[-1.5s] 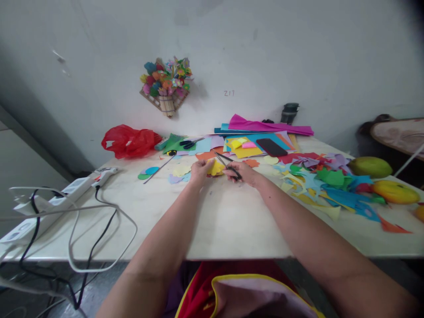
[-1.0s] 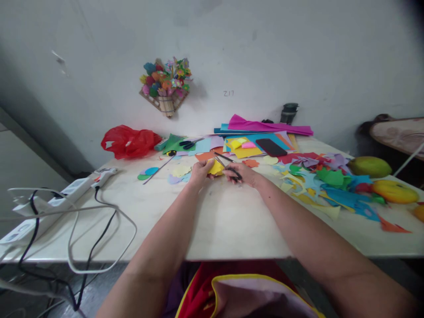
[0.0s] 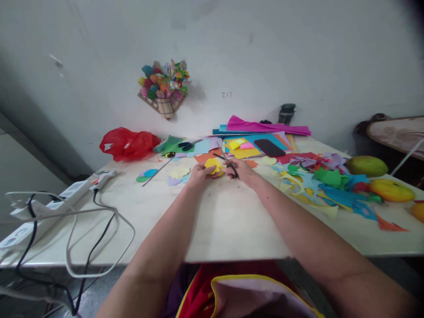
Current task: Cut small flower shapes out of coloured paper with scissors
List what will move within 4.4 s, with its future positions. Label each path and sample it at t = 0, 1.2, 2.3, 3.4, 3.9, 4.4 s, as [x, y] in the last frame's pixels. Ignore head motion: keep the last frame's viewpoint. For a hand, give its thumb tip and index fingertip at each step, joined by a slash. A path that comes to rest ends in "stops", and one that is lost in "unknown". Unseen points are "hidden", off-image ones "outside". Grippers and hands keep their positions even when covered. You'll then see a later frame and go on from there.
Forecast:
right hand: [220, 170]/[224, 165] [220, 171]/[226, 177] stops

